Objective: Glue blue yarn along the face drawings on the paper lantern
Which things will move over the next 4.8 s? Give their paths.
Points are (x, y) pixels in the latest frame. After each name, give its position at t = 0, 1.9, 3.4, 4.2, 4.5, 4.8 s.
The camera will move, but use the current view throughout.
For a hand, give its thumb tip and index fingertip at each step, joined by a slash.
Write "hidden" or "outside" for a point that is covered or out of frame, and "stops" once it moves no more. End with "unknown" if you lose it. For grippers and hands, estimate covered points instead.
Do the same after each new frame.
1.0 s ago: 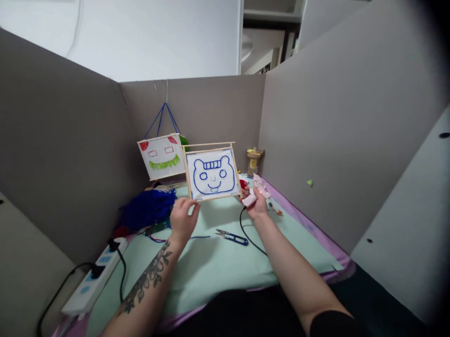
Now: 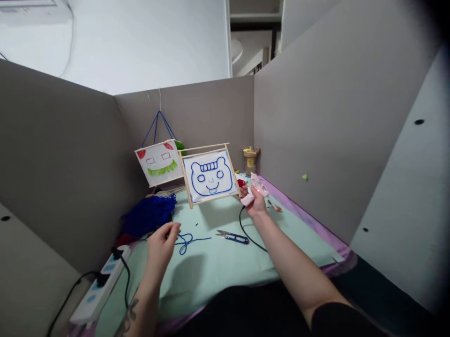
left hand: (181, 225)/(182, 227) (235, 201)/(235, 206) (216, 215)/(216, 217) (243, 195)/(241, 198) (243, 197)/(239, 201) (240, 201)/(237, 204)

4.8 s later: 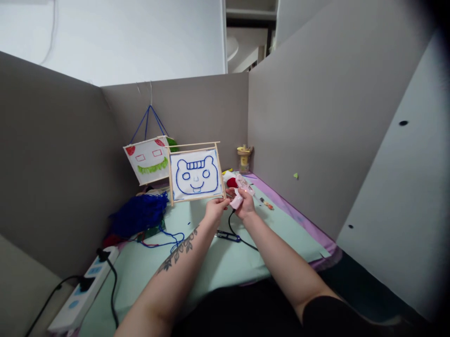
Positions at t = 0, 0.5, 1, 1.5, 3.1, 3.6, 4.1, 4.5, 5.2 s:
paper lantern with blue bear face: (195, 173) (201, 172) (200, 174) (200, 174) (206, 188) stops
pink hot glue gun: (243, 188) (246, 187) (244, 188) (245, 187) (273, 200) (236, 221) (232, 223) stops
blue thread snips: (228, 237) (228, 237) (228, 237) (228, 237) (228, 237) (228, 237) (228, 237) (220, 235) (216, 228)
long looped blue yarn strand: (175, 242) (175, 242) (175, 242) (175, 242) (173, 246) (172, 244) (170, 250) (174, 247) (173, 247)
left hand: (232, 200)/(229, 203) (214, 214)/(212, 218) (150, 210)/(150, 203) (184, 204)/(182, 212) (189, 230)/(188, 231) (191, 225)/(191, 227) (200, 226)/(202, 227) (194, 224)/(195, 227) (192, 225)/(194, 228)
right hand: (237, 188)/(234, 189) (241, 187)/(238, 187) (240, 189)/(238, 187) (241, 188)/(238, 188) (268, 209)/(267, 196) (253, 223)/(239, 212) (209, 226)/(206, 226) (223, 233)/(220, 228) (221, 231)/(217, 224)

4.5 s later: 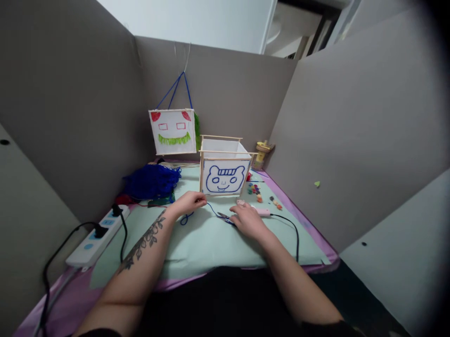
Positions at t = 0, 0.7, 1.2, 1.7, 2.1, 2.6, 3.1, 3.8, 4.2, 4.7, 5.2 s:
paper lantern with blue bear face: (225, 172) (225, 172) (225, 172) (225, 172) (228, 168) (223, 156) stops
pink hot glue gun: (253, 211) (253, 211) (253, 211) (253, 211) (253, 211) (246, 210) (259, 184) (238, 185) stops
blue thread snips: (226, 219) (225, 212) (214, 210) (221, 231) (231, 233) stops
short blue yarn piece: hidden hidden hidden (207, 214) (229, 194) (229, 214) stops
left hand: (205, 203)/(205, 206) (204, 203)/(204, 206) (203, 203)/(204, 207) (204, 194)/(199, 192) (206, 188)/(203, 192) (204, 184)/(204, 186) (198, 183)/(197, 185) (200, 184)/(198, 188) stops
right hand: (232, 217)/(229, 213) (231, 215)/(227, 208) (218, 210)/(222, 213) (213, 216)/(214, 215) (234, 196)/(231, 198) (265, 218)/(253, 203) (258, 191)/(240, 188) (230, 191)/(230, 186) stops

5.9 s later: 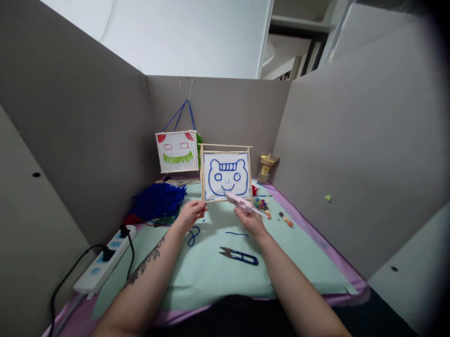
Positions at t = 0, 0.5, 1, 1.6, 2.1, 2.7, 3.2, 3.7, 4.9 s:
pink hot glue gun: (240, 202) (241, 203) (244, 202) (246, 202) (247, 201) (264, 218) (282, 239) stops
short blue yarn piece: (237, 233) (237, 233) (237, 233) (237, 233) (237, 233) (237, 233) (237, 233) (233, 206) (227, 192)
right hand: (235, 209)/(235, 203) (236, 209)/(236, 202) (239, 208)/(240, 203) (240, 207)/(241, 202) (241, 206)/(242, 203) (264, 227)/(261, 210) (249, 234)/(245, 228) (239, 199)/(239, 203) (232, 196)/(230, 198)

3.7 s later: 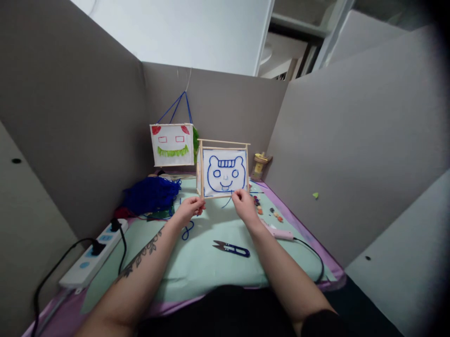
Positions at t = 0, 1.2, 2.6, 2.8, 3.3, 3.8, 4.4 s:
pink hot glue gun: (276, 232) (276, 232) (261, 196) (250, 182) (243, 195) stops
short blue yarn piece: (228, 201) (222, 188) (220, 195) stops
right hand: (234, 195)/(233, 199) (226, 191)/(225, 194) (258, 202)/(252, 203) (251, 186)/(240, 190) (237, 202)/(238, 205) stops

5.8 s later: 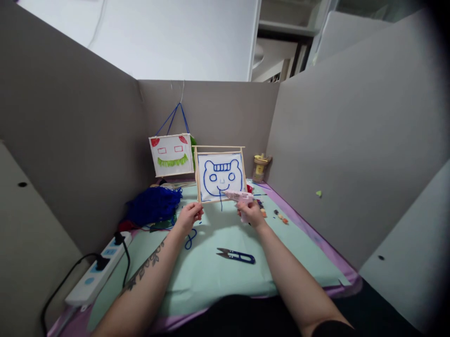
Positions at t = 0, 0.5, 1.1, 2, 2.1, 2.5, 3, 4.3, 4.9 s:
pink hot glue gun: (240, 198) (239, 198) (237, 213) (234, 227) stops
right hand: (237, 204)/(238, 207) (236, 205)/(237, 210) (239, 221)/(240, 223) (228, 206)/(230, 208) (223, 208)/(224, 207) (231, 198)/(233, 203) (232, 191)/(234, 194) (238, 194)/(235, 193) (230, 187)/(229, 188)

